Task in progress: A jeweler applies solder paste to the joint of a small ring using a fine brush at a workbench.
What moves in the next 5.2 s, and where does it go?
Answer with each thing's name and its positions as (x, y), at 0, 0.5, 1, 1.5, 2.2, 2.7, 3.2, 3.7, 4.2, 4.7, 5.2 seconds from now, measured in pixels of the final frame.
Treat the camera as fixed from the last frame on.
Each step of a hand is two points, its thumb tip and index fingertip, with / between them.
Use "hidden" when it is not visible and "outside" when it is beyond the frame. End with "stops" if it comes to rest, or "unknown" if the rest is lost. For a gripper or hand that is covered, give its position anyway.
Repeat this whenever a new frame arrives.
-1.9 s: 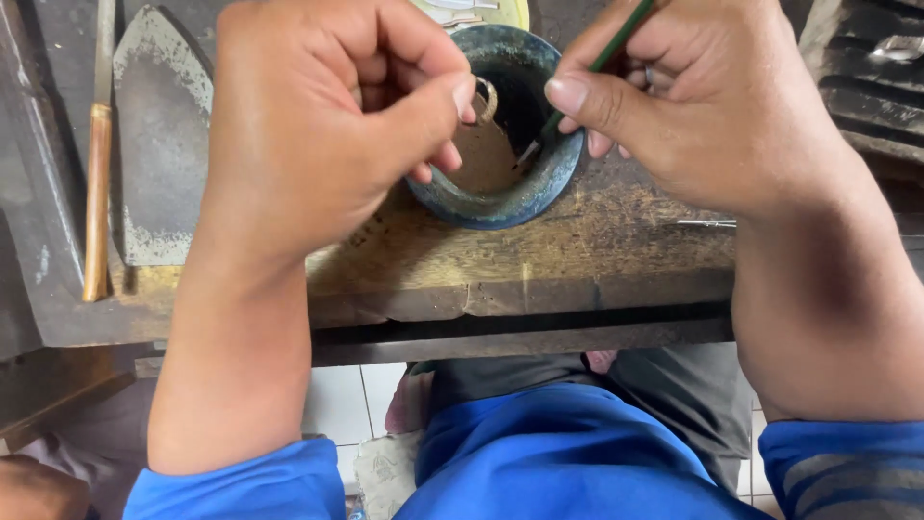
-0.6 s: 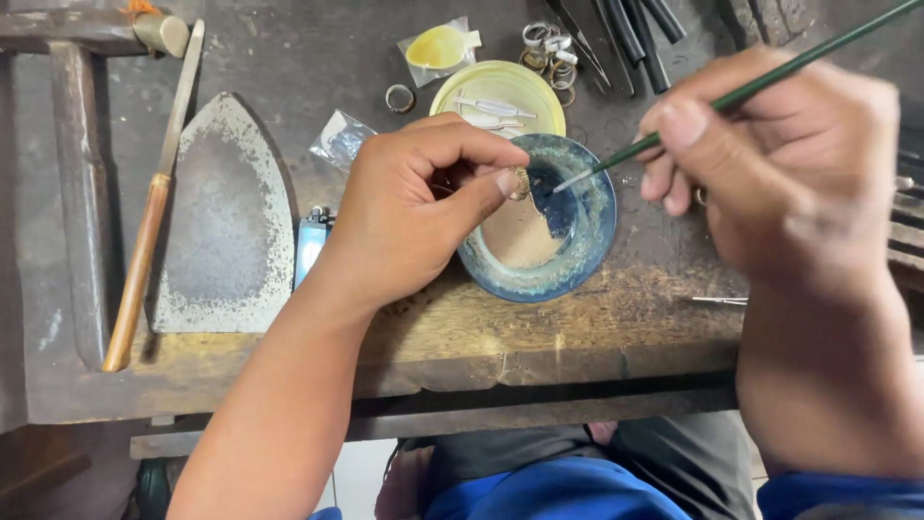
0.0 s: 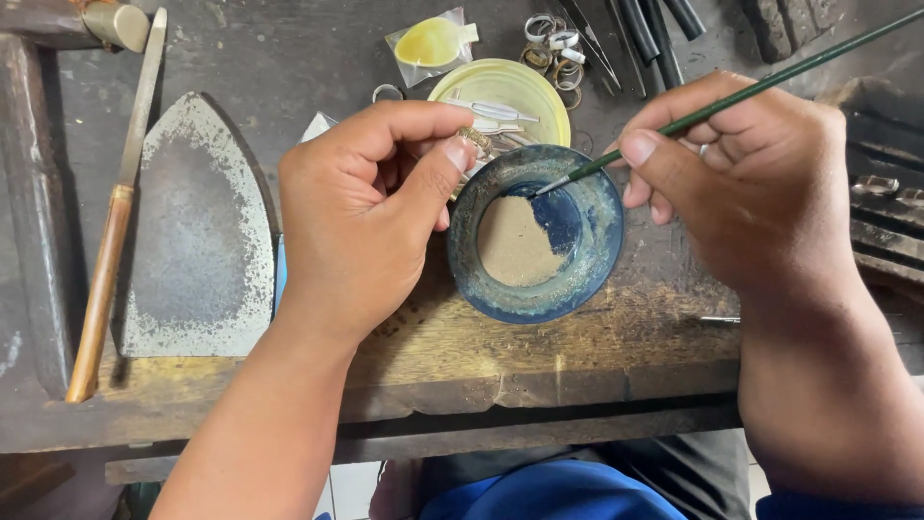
small gold ring: (474, 144) (484, 149) (491, 162) (504, 181) (519, 172) (524, 173) (525, 176) (533, 182) (530, 202) (528, 219) (526, 219)
fine green-handled brush: (729, 101) (722, 105) (725, 104) (767, 103) (740, 130) (722, 136) (717, 141) (765, 170) (781, 192) (769, 222) (765, 220)
left hand: (464, 149)/(470, 123) (472, 153)/(477, 129) (479, 160)/(493, 138) (497, 179)/(514, 148) (502, 180)/(513, 177) (504, 178)/(516, 168) (507, 181)/(519, 172) (516, 189)/(523, 181) (519, 198)/(526, 180) (518, 215)/(533, 220) (518, 216)/(532, 222)
right hand: (629, 132)/(630, 147) (632, 135)/(631, 150) (632, 134)/(633, 149) (663, 132)/(661, 142) (659, 145)/(658, 156) (639, 149)/(641, 160) (638, 152)/(642, 164) (723, 167)/(706, 172) (751, 196)/(727, 186) (729, 232)/(742, 204) (713, 225)/(724, 203)

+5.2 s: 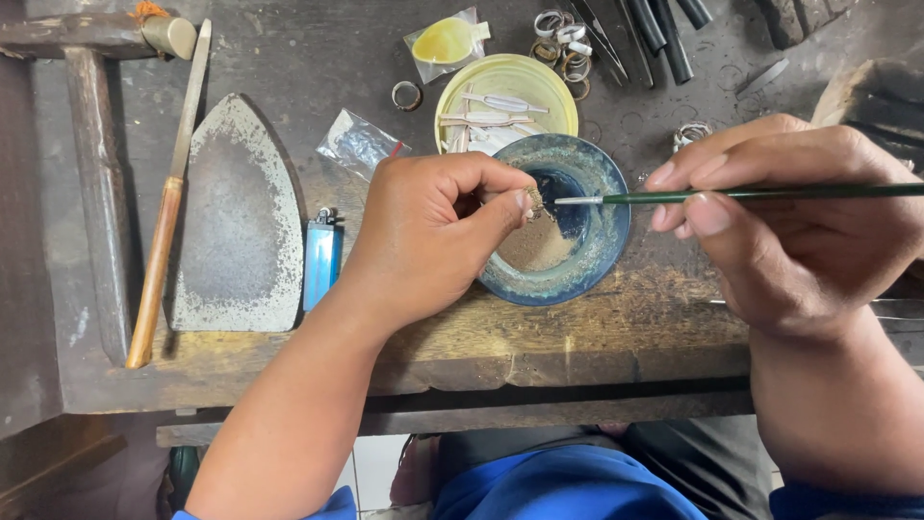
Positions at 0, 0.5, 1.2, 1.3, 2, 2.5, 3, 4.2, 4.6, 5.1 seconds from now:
fine green-handled brush: (751, 195) (743, 207) (775, 175) (731, 153) (719, 136) (723, 136) (760, 207) (740, 213) (736, 136) (722, 141)
left hand: (523, 199)/(537, 206) (525, 200)/(535, 205) (512, 194)/(513, 222) (513, 194)/(513, 222) (513, 197)/(511, 225) (513, 199)/(511, 227) (513, 200)/(510, 228) (513, 197)/(510, 226) (510, 183)/(507, 208) (512, 182)/(510, 206)
right hand: (701, 201)/(714, 181) (694, 206)/(701, 200) (731, 156)/(704, 166) (684, 162)/(686, 167) (644, 148)/(641, 163) (649, 151)/(649, 161) (707, 211)/(712, 188) (692, 205)/(688, 205) (647, 152)/(650, 157) (637, 157)/(638, 168)

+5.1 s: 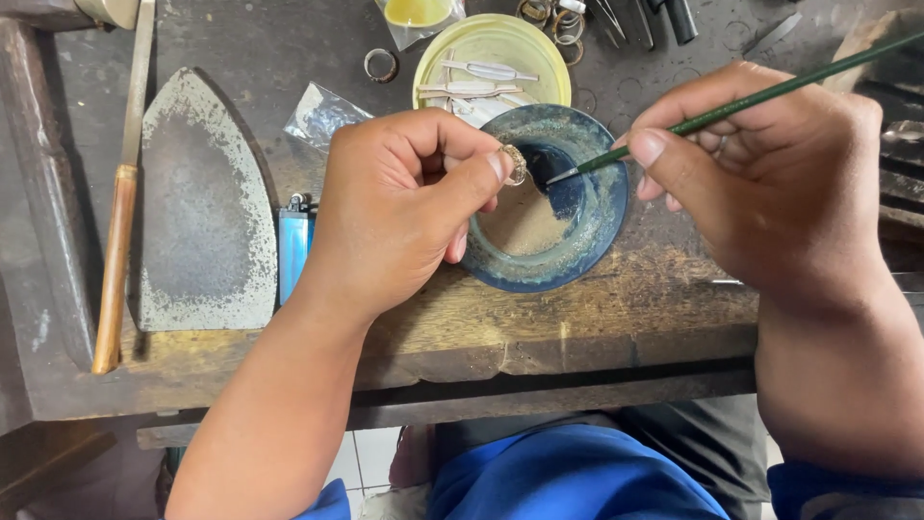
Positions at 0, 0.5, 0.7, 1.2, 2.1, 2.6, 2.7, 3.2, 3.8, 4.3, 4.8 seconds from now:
fine green-handled brush: (736, 105) (741, 107) (760, 126) (774, 181) (771, 178) (746, 104) (738, 105) (738, 107) (790, 164) (773, 176) (782, 153)
left hand: (501, 159)/(500, 186) (501, 161)/(498, 189) (504, 163)/(502, 195) (501, 173)/(505, 204) (506, 171)/(501, 206) (510, 169)/(519, 180) (513, 168)/(522, 176) (513, 168)/(523, 177) (517, 170)/(528, 162) stops
right hand: (640, 126)/(641, 139) (648, 132)/(648, 143) (684, 132)/(675, 133) (707, 182)/(718, 156) (710, 175)/(723, 157) (658, 124)/(656, 140) (652, 130)/(650, 142) (650, 130)/(650, 143) (740, 171)/(721, 165) (717, 183)/(730, 157) (749, 162)/(746, 143)

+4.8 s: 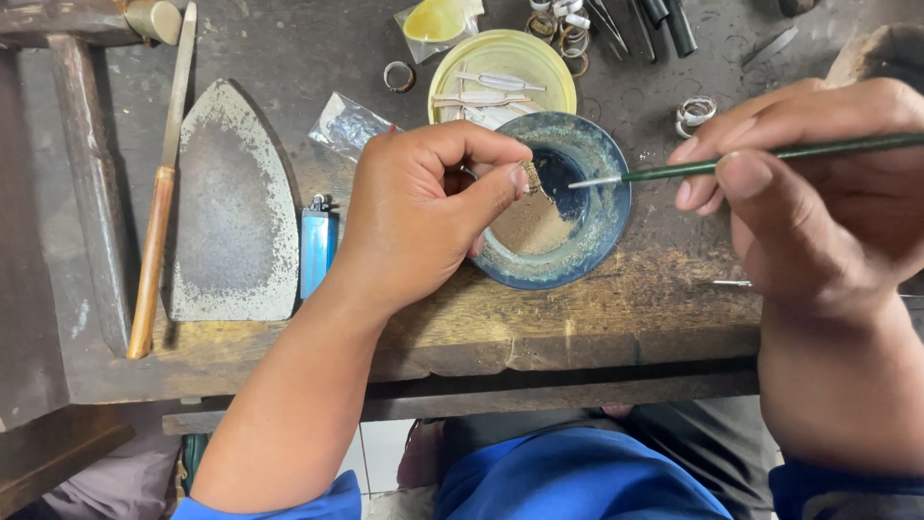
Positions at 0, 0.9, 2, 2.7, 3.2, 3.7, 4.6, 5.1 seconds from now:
small gold ring: (528, 178) (531, 161) (528, 188) (529, 188) (533, 187) (525, 169) (518, 155) (520, 157)
fine green-handled brush: (762, 157) (803, 145) (782, 124) (772, 121) (755, 131) (751, 150) (707, 104) (707, 102)
left hand: (521, 174)/(531, 173) (520, 167)/(521, 158) (516, 192)/(522, 187) (520, 191)/(525, 181) (520, 190)/(529, 177) (516, 181)/(516, 168) (510, 166)/(506, 152) (513, 170)/(510, 152)
right hand: (731, 165)/(730, 149) (706, 153)/(708, 149) (690, 134)/(691, 140) (699, 131)/(697, 135) (650, 161)/(651, 170) (745, 169)/(749, 164) (637, 114)/(642, 122) (632, 113)/(642, 122)

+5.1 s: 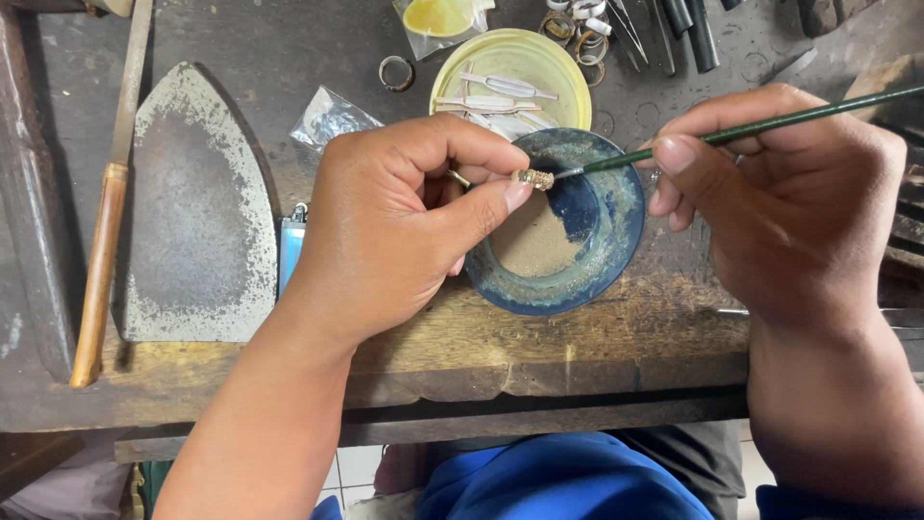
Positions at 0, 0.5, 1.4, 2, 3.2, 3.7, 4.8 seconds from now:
small gold ring: (533, 179) (534, 182) (547, 182) (550, 187) (542, 186) (546, 182) (552, 192)
fine green-handled brush: (739, 131) (757, 129) (826, 209) (808, 224) (788, 149) (773, 153) (787, 248)
left hand: (524, 193)/(522, 173) (524, 193)/(524, 179) (529, 192)/(536, 190) (534, 198)/(541, 197) (520, 190)/(532, 186) (528, 190)/(535, 187) (549, 208)/(542, 213)
right hand: (655, 136)/(665, 146) (690, 134)/(688, 141) (767, 215)/(763, 197) (747, 218)/(758, 199) (693, 153)/(698, 160) (672, 158)/(680, 172) (719, 225)/(740, 209)

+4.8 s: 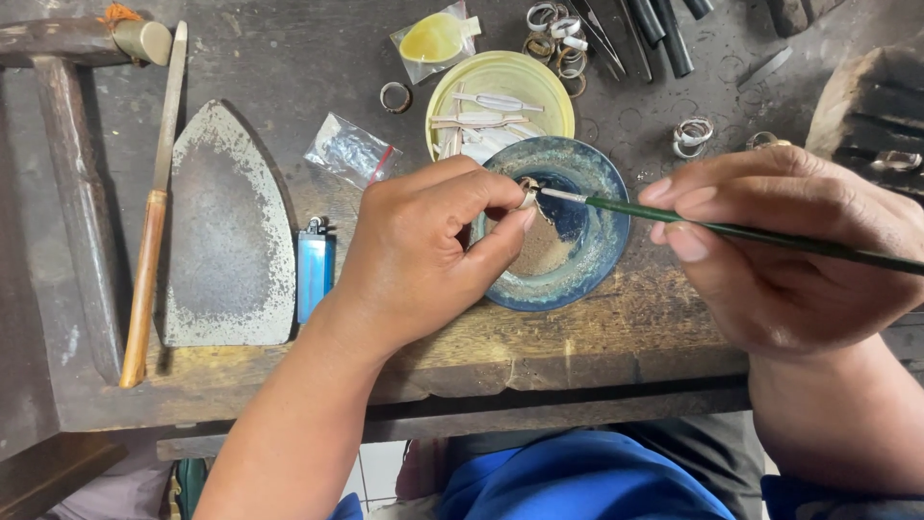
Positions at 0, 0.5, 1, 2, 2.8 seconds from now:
small gold ring: (528, 194) (526, 194) (527, 193) (508, 170) (522, 186)
fine green-handled brush: (736, 231) (735, 231) (737, 230) (728, 157) (752, 212)
left hand: (527, 208)/(520, 213) (523, 205)/(521, 216) (525, 205)/(522, 217) (501, 183)/(494, 193) (512, 199)/(514, 198)
right hand: (676, 214)/(693, 199) (681, 212)/(695, 201) (684, 214)/(696, 206) (630, 163)/(641, 161) (672, 199)/(691, 192)

